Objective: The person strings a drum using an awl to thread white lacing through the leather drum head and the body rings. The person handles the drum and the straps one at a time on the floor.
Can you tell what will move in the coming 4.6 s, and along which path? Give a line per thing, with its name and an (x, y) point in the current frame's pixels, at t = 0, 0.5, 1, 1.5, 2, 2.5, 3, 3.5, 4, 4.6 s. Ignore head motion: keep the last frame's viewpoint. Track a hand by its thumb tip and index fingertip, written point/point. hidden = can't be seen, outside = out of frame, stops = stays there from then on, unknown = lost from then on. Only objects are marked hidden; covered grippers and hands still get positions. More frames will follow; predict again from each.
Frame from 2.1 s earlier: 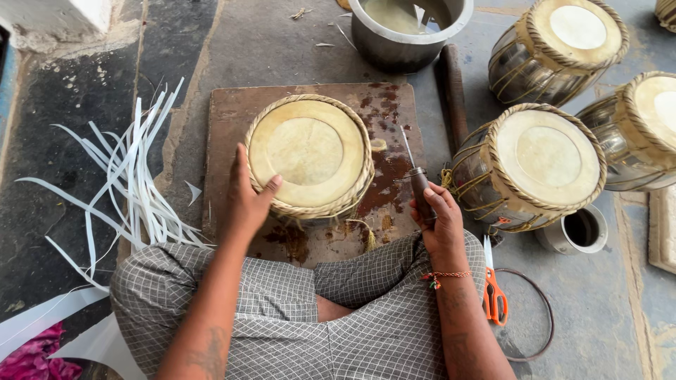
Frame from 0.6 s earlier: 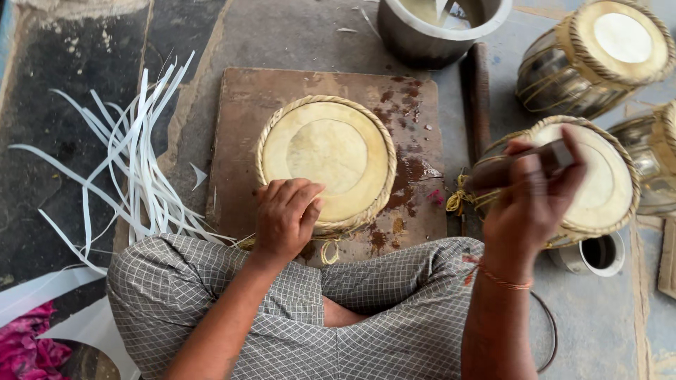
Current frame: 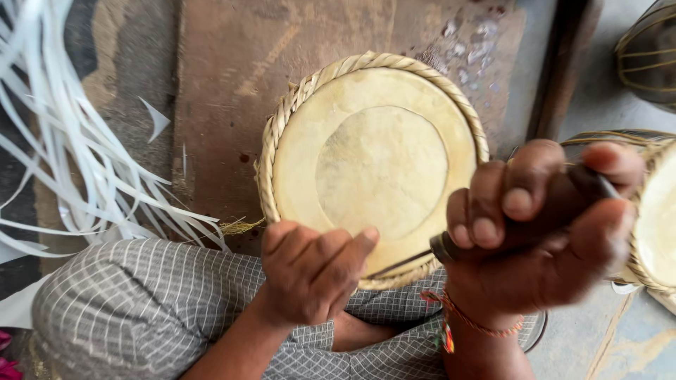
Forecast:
tabla drum with yellowish leather head: (372, 171) (375, 166) (374, 162) (364, 162) (359, 162) (348, 172) (368, 176) (359, 163) (376, 179) (376, 179)
awl with dark wooden handle: (507, 222) (454, 254) (425, 284) (377, 243) (354, 278) outside outside outside outside outside
left hand: (362, 266)/(371, 230) (372, 270)/(368, 254) (374, 265)/(372, 241) (340, 249)/(355, 208) (336, 244)/(348, 197) (330, 227)/(340, 181) (348, 221)/(347, 198) (340, 187)/(356, 150) (327, 211)/(338, 183) (143, 128)/(143, 127)
right hand: (625, 220)/(575, 189) (585, 233)/(550, 241) (562, 237)/(528, 256) (501, 199)/(451, 219) (424, 232)/(371, 253) (410, 193)/(419, 236) (238, 257)/(209, 260) (480, 94)/(466, 101) (522, 138)/(490, 107) (497, 180)/(492, 171)

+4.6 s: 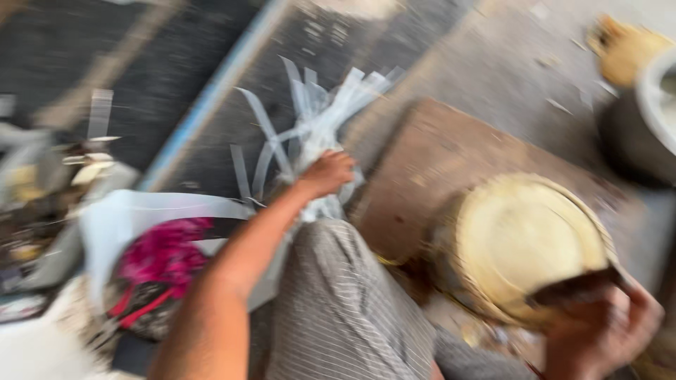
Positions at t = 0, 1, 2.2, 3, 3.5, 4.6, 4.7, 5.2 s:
awl with dark wooden handle: (568, 290) (568, 290) (568, 290) (539, 279) (535, 275) outside outside outside
white lacing strap: hidden (371, 259) (428, 322) (425, 321) (453, 303) (461, 333) (467, 334) (477, 301)
left hand: (352, 179)/(352, 178) (360, 191)/(361, 185) (444, 293)/(444, 290) (439, 304)/(434, 301) (456, 311)/(448, 303) (477, 306)/(500, 299) (470, 310)/(483, 289) (466, 328)/(464, 320)
right hand: (611, 300)/(607, 295) (417, 341)/(391, 321) (530, 259)/(556, 237) (538, 211)/(539, 208) (541, 213)/(539, 209) outside outside (525, 287)/(529, 276)

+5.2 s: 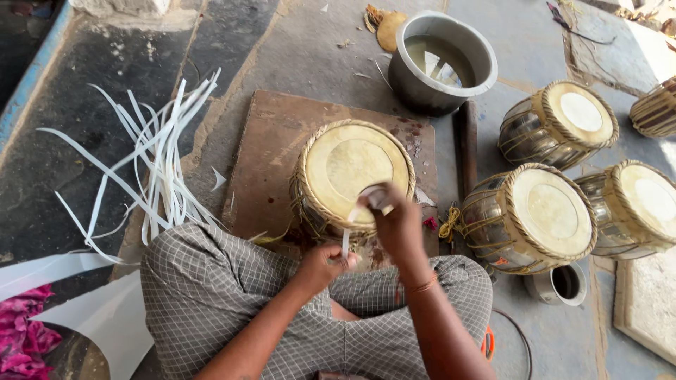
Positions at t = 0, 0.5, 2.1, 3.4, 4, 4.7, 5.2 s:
awl with dark wooden handle: (334, 376) (334, 376) (334, 376) (383, 168) (354, 158) (374, 185) (374, 185)
white lacing strap: (348, 232) (450, 147) (378, 158) stops
left hand: (354, 261)/(352, 258) (343, 245)/(349, 248) (334, 241)/(330, 235) (351, 213)/(353, 199) (347, 204)/(349, 197) (290, 185)/(284, 184) (204, 230)/(208, 221)
right hand: (368, 201)/(366, 192) (522, 107)/(519, 118) (439, 208)/(427, 208) (441, 149)/(424, 152) (390, 132)/(384, 157) (430, 157)/(412, 163) (483, 268)/(477, 274)

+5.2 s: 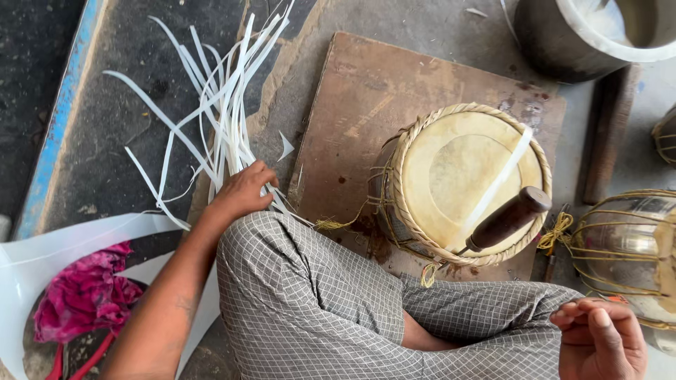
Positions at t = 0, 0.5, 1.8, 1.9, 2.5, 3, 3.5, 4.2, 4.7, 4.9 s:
awl with dark wooden handle: (502, 223) (502, 223) (502, 223) (502, 223) (502, 223) (502, 223) (502, 223) (502, 223) (493, 207) (478, 207)
white lacing strap: (264, 190) (194, 199) (88, 205) (102, 241) (144, 254) stops
white lacing strap: hidden hidden hidden hidden (180, 159) (261, 203) (334, 231) (360, 325) (438, 378) outside
left hand: (267, 197)/(272, 187) (224, 97)/(218, 91) (36, 102)/(19, 98) (37, 140)/outside (179, 120)/(175, 128) (256, 165)/(253, 158) (289, 139)/(292, 129) (361, 189)/(367, 182) (405, 252)/(404, 246) (401, 254)/(403, 246)
right hand: (600, 314)/(589, 318) (559, 312)/(547, 313) (429, 294)/(415, 293) (428, 291)/(415, 291) (424, 282)/(418, 281) (299, 239)/(299, 216) (409, 341)/(403, 342) outside/(437, 379) (481, 168)/(514, 142) (489, 152)/(495, 148)

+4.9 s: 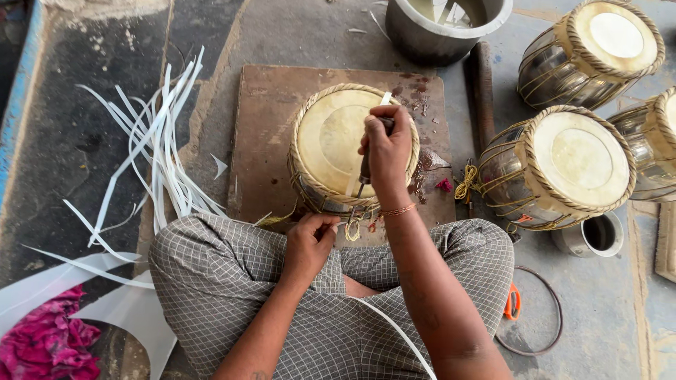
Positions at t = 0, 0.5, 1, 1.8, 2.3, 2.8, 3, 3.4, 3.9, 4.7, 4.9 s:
awl with dark wooden handle: (369, 160) (368, 161) (368, 162) (368, 162) (369, 162) (373, 138) (359, 140) (440, 100) (403, 217) (359, 358) (359, 358)
white lacing strap: (393, 324) (394, 321) (394, 322) (395, 322) (393, 320) (388, 315) (389, 314) (401, 277) (408, 303) (430, 113) (398, 92)
left hand: (334, 227)/(335, 220) (341, 228)/(341, 222) (344, 227)/(342, 223) (340, 226)/(338, 225) (348, 222)/(342, 222) (346, 214)/(359, 200) (354, 214)/(368, 200) (362, 224)/(367, 201) (351, 210)/(344, 189) (348, 207)/(347, 185) (345, 212)/(343, 186)
right hand: (367, 118)/(371, 114) (369, 118)/(374, 116) (368, 117)/(375, 116) (368, 118)/(374, 116) (368, 118)/(371, 117) (360, 128)/(378, 113) (351, 126)/(360, 103) (429, 95)/(433, 78) (360, 246)/(363, 236) outside (418, 145)/(427, 138)

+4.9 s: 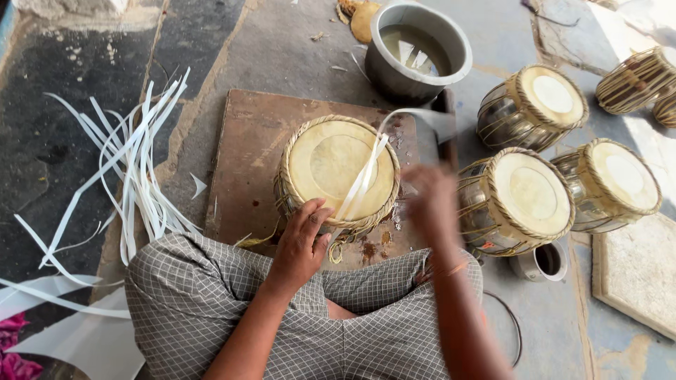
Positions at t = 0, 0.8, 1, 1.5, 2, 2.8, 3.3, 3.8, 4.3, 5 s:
awl with dark wooden handle: outside outside outside outside (444, 189) (386, 149) (400, 170) (427, 207) (423, 242) (376, 282)
white lacing strap: (382, 127) (380, 166) (382, 165) (375, 174) stops
left hand: (329, 235)/(330, 209) (338, 245)/(333, 212) (339, 241)/(333, 212) (325, 226)/(327, 213) (336, 242)/(337, 224) (345, 249)/(344, 238) (339, 246)/(344, 238) (346, 246)/(344, 236) (344, 245)/(344, 240) (342, 239)/(339, 232)
right hand: (399, 175)/(406, 169) (363, 177)/(375, 177) (360, 177)/(375, 178) (327, 375)/(323, 369) (454, 198)/(450, 171) (399, 143)/(418, 131) (408, 171)/(439, 153) (443, 224)/(460, 208) (436, 269)/(412, 238) (373, 302)/(379, 265)

